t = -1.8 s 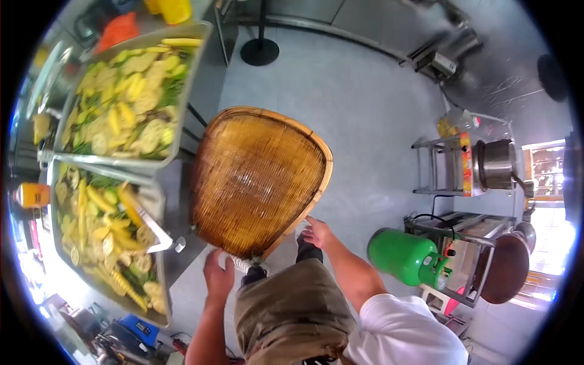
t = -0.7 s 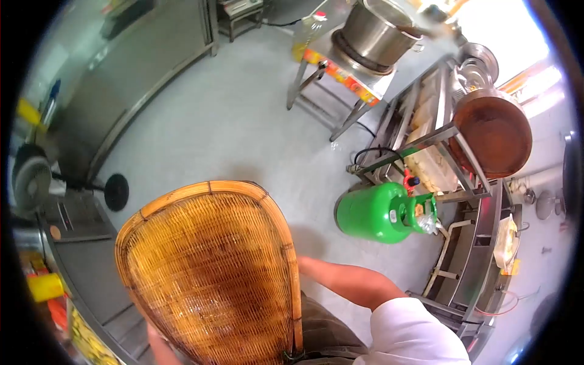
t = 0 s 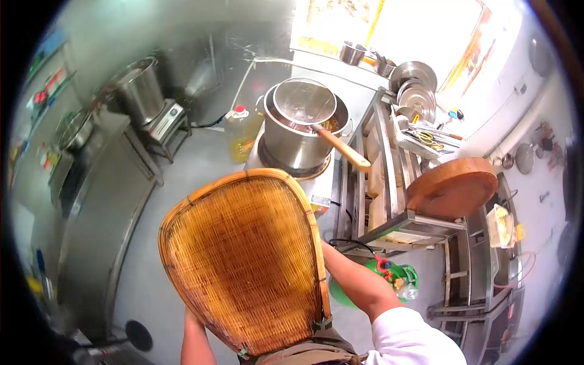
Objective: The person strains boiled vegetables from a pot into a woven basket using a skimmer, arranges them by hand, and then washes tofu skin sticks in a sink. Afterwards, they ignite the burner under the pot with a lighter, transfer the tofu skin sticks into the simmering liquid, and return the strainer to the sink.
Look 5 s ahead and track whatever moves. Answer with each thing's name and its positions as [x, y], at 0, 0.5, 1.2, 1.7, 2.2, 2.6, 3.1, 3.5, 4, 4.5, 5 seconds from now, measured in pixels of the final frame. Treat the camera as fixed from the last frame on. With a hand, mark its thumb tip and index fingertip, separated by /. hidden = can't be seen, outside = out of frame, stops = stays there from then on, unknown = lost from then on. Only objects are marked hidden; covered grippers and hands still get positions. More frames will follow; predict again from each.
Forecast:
woven bamboo basket: [248, 260] [247, 167] [235, 162] [228, 158] [227, 158] [215, 148] [207, 133] [218, 136] [223, 143] stops
mesh skimmer with wooden handle: [305, 102] [305, 102] [297, 96] [313, 81] [296, 105] [284, 101] [284, 101] [292, 105] [297, 94] [303, 102] [297, 87]
right hand: [291, 231]/[286, 235] [273, 163]/[269, 169] [331, 129]/[317, 136] [348, 130]/[351, 120] [331, 136]/[334, 121] [251, 222]/[239, 204] [244, 217]/[241, 202] [339, 132]/[343, 118] [350, 126]/[349, 119] [344, 137]/[347, 137] [343, 115]/[343, 117]

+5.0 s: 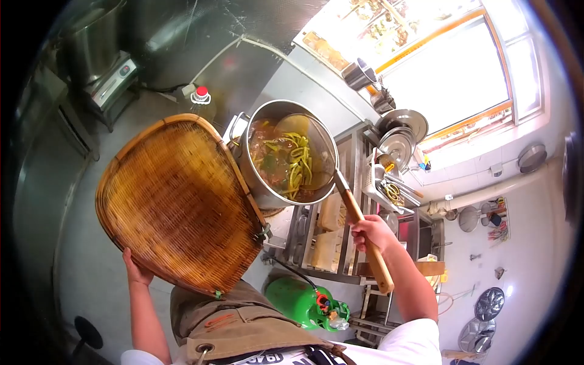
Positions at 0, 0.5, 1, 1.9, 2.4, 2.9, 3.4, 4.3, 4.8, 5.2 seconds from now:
mesh skimmer with wooden handle: [307, 148] [299, 152] [279, 156] [299, 158] [310, 164] [310, 162] [306, 160] [295, 154] stops
boiled green vegetable strips and kelp: [290, 160] [290, 160] [279, 157] [304, 157] [322, 166] [323, 168] [314, 164] [291, 155] [301, 156] [304, 157]
left hand: [125, 248]/[141, 237] [129, 250]/[143, 240] [131, 250]/[143, 237] [134, 246]/[138, 235] stops
right hand: [355, 228]/[352, 227] [342, 216]/[345, 221] [314, 207]/[317, 213] [331, 241]/[321, 241] [334, 255]/[328, 253] [331, 257]/[323, 256] [329, 258]/[322, 258] [327, 252]/[320, 252] [325, 256]/[315, 255] [320, 260]/[316, 262]

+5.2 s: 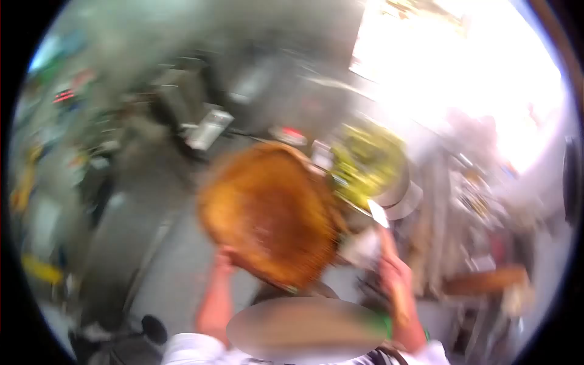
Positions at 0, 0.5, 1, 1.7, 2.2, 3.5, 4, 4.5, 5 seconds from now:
woven bamboo basket: [270, 215] [266, 219] [262, 211] [271, 214] [268, 217] [257, 217] [270, 213] stops
mesh skimmer with wooden handle: [367, 168] [363, 169] [371, 155] [376, 168] [348, 167] [309, 179] [372, 148] [360, 155] [376, 158]
boiled green vegetable strips and kelp: [365, 163] [360, 163] [371, 151] [374, 166] [344, 164] [264, 220] [276, 222] stops
right hand: [388, 261]/[385, 263] [394, 251]/[392, 252] [399, 246]/[402, 251] [399, 251]/[390, 247] [413, 268]/[395, 266] [376, 304]/[368, 289] [395, 227]/[400, 215] [421, 230]/[423, 221] [419, 217]/[422, 220]

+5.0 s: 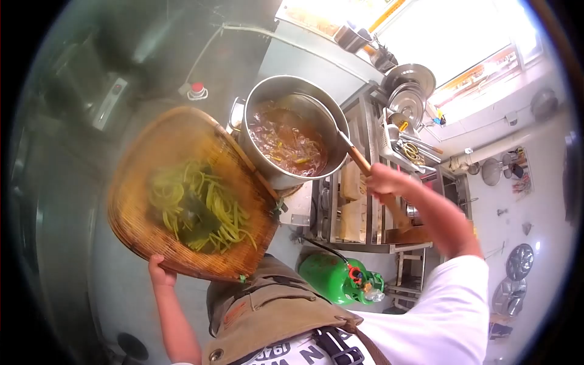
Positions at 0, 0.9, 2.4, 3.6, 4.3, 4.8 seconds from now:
mesh skimmer with wooden handle: [312, 117] [295, 121] [320, 132] [325, 133] [322, 129] [320, 136]
right hand: [367, 183]/[372, 187] [376, 164]/[383, 169] [344, 217]/[351, 221] [341, 231]/[338, 227] [331, 248]/[328, 241] [349, 246]/[343, 238]

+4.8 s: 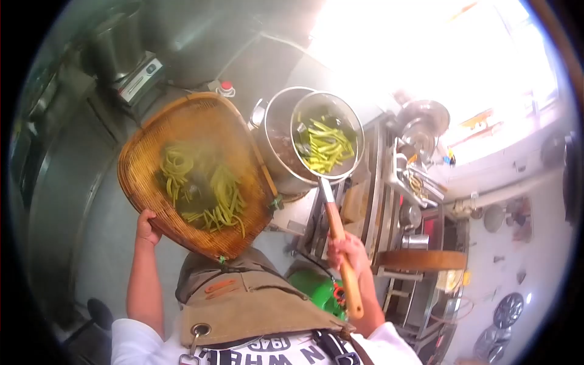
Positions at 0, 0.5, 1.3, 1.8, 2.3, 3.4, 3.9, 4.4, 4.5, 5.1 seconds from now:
woven bamboo basket: [197, 176] [192, 181] [187, 183] [186, 181] [186, 182] [196, 175] [199, 175] [200, 174] [199, 173] [197, 179]
mesh skimmer with wooden handle: [327, 136] [313, 133] [201, 152] [227, 143] [241, 137] [302, 127] [317, 124] [291, 134] [294, 130] [309, 120]
boiled green vegetable strips and kelp: [202, 185] [194, 188] [189, 190] [188, 190] [190, 192] [197, 188] [201, 191] [202, 187] [202, 187] [199, 192]
left hand: [153, 214]/[158, 204] [153, 213]/[157, 207] [154, 215]/[156, 213] [153, 214]/[152, 215] [154, 215]/[155, 214] [152, 217]/[157, 210] [153, 218]/[159, 209] [151, 216]/[157, 208] [151, 215]/[157, 207] [147, 220]/[151, 215]
right hand: [336, 244]/[331, 237] [335, 233]/[329, 228] [290, 266]/[288, 245] [294, 272]/[295, 245] [313, 264]/[306, 247] [363, 199]/[364, 188] [359, 182]/[361, 181] [326, 182]/[328, 188] [331, 181]/[330, 188] [381, 186]/[382, 179]

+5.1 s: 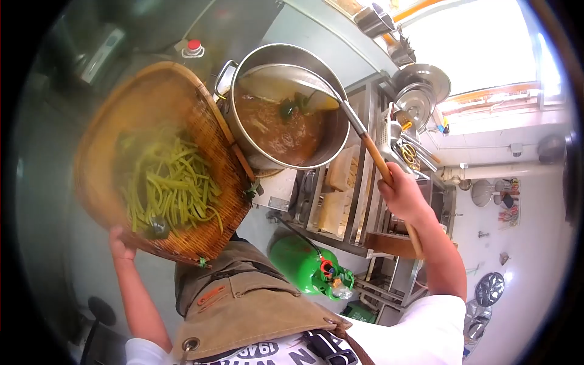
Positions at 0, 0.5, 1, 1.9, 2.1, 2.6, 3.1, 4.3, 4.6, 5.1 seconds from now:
woven bamboo basket: [162, 166] [160, 167] [163, 166] [163, 162] [162, 163] [161, 168] [162, 165] [147, 181] [146, 184] [152, 176]
mesh skimmer with wooden handle: [292, 91] [297, 91] [276, 109] [315, 110] [322, 96] [322, 123] [373, 77] [174, 160] [186, 146] [323, 79]
boiled green vegetable strips and kelp: [167, 181] [165, 179] [168, 183] [165, 180] [165, 181] [164, 181] [166, 179] [153, 196] [150, 192] [156, 185]
right hand: [382, 184]/[385, 173] [375, 153]/[375, 151] [304, 170]/[306, 177] [338, 224]/[327, 226] [336, 225]/[324, 226] [336, 240]/[322, 236] [362, 250]/[344, 245] [280, 288]/[280, 271] [284, 292]/[284, 279] [382, 222]/[365, 231]

